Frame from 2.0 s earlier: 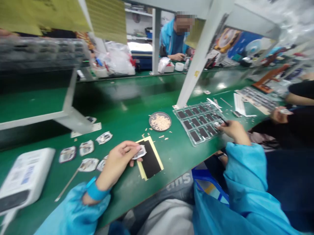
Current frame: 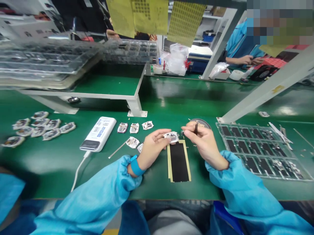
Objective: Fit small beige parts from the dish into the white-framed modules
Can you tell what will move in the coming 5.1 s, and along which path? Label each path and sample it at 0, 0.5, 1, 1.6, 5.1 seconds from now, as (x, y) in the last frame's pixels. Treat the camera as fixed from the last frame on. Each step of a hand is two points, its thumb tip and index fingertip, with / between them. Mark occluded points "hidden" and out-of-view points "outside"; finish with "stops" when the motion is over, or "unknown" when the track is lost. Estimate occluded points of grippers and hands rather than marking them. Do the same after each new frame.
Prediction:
black tweezers: (196, 129) (190, 131) (183, 136) (184, 134) (194, 127)
white-framed module: (171, 137) (174, 138) (176, 136) (177, 134) (199, 138)
small circuit board: (183, 133) (179, 136) (174, 138) (173, 136) hidden
right hand: (184, 132)/(183, 129) (182, 136)/(183, 139) (177, 139)/(180, 148) (178, 137)/(181, 147) (185, 132)/(185, 129)

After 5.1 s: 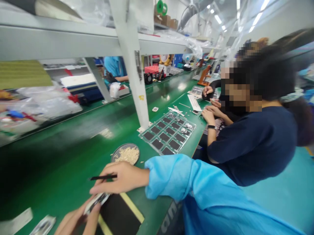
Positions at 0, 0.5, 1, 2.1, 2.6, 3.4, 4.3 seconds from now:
black tweezers: (104, 177) (99, 200) (104, 199) (110, 172) (108, 171) (116, 176) (112, 194)
white-framed module: (97, 202) outside (40, 229) (44, 219) outside stops
white-framed module: (43, 226) (43, 226) (43, 226) hidden outside (103, 213) (107, 212)
right hand: (89, 201)/(96, 190) (95, 210)/(89, 209) (101, 204)/(94, 208) (103, 179)/(106, 182) (99, 184)/(106, 181) (108, 191)/(110, 186) (108, 200)/(107, 198)

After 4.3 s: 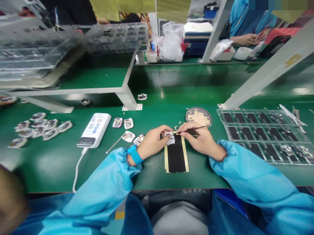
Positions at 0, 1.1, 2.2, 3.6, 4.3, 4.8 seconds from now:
black tweezers: (186, 133) (193, 131) (192, 133) (194, 119) (298, 123) (295, 123)
left hand: (170, 135)/(173, 132) (169, 138)/(173, 132) (168, 139)/(174, 132) (171, 137)/(171, 131) (178, 139)/(174, 135) (178, 136)/(175, 135)
right hand: (182, 133)/(182, 132) (182, 137)/(181, 133) (182, 140)/(181, 140) (191, 118)/(187, 124) (280, 128)/(286, 128) (284, 134)/(292, 134)

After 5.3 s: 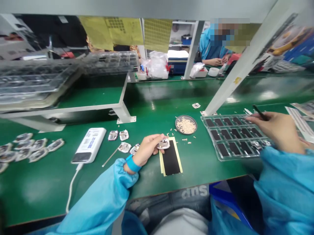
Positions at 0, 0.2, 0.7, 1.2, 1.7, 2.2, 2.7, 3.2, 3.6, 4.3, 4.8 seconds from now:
black tweezers: (260, 113) (206, 120) (175, 136) (175, 133) (176, 133) (174, 131) (176, 131) (175, 132) (174, 130) (173, 130) (177, 129)
white-framed module: (163, 144) (165, 141) (165, 139) (165, 139) (165, 138) (165, 137) (166, 138) (164, 140) (165, 137) (164, 136) (165, 138)
small circuit board: (247, 118) (198, 123) (165, 135) (166, 137) stops
left hand: (166, 135)/(168, 139) (166, 137)/(168, 136) (165, 146)/(167, 131) (169, 141)/(167, 131) (169, 141)/(167, 131) (170, 140)/(168, 131) (169, 140)/(168, 132) (169, 140)/(169, 135) (167, 139)/(166, 130) (169, 137)/(168, 131) (168, 138)/(168, 132)
right hand: (244, 119)/(249, 122) (200, 124)/(202, 122) (169, 139)/(172, 135) (170, 136)/(174, 135) (169, 137)/(171, 133) (168, 137)/(169, 135) (167, 138)/(168, 137) (166, 138)/(169, 138) (166, 136)/(166, 135) (166, 135)/(168, 133) (173, 131)/(171, 133)

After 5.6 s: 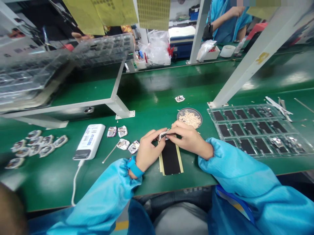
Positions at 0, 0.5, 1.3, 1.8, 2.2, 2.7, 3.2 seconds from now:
black tweezers: (173, 135) (198, 109) (182, 124) (180, 123) (183, 123) (180, 133) (181, 132)
white-framed module: (163, 136) (161, 106) (149, 101) stops
white-framed module: (180, 99) (180, 99) (163, 113) (163, 144) stops
left hand: (164, 137)/(168, 129) (159, 108)/(160, 103) (169, 117)/(166, 109) (166, 141)/(167, 138) (165, 141)/(168, 139) (164, 142)/(167, 139) (162, 143)/(167, 139)
right hand: (169, 136)/(165, 135) (193, 110)/(192, 112) (173, 131)/(173, 129) (171, 131)/(172, 130) (172, 131)/(174, 130) (171, 138)/(169, 137) (171, 141)/(170, 138)

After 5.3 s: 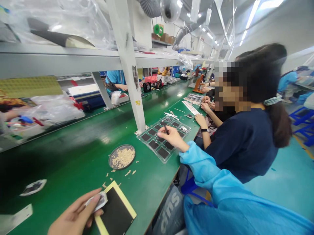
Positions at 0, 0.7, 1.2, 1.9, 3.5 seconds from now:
black tweezers: (166, 129) (103, 167) (101, 179) (101, 176) (108, 178)
white-framed module: hidden (85, 207) (87, 200) (88, 196) (97, 194)
small circuit board: (158, 136) (92, 183) (86, 197) (88, 195) hidden
right hand: (158, 134)/(159, 132) (94, 180)/(100, 178) (90, 197)/(102, 198) (92, 191)/(103, 194) (97, 197)/(105, 189)

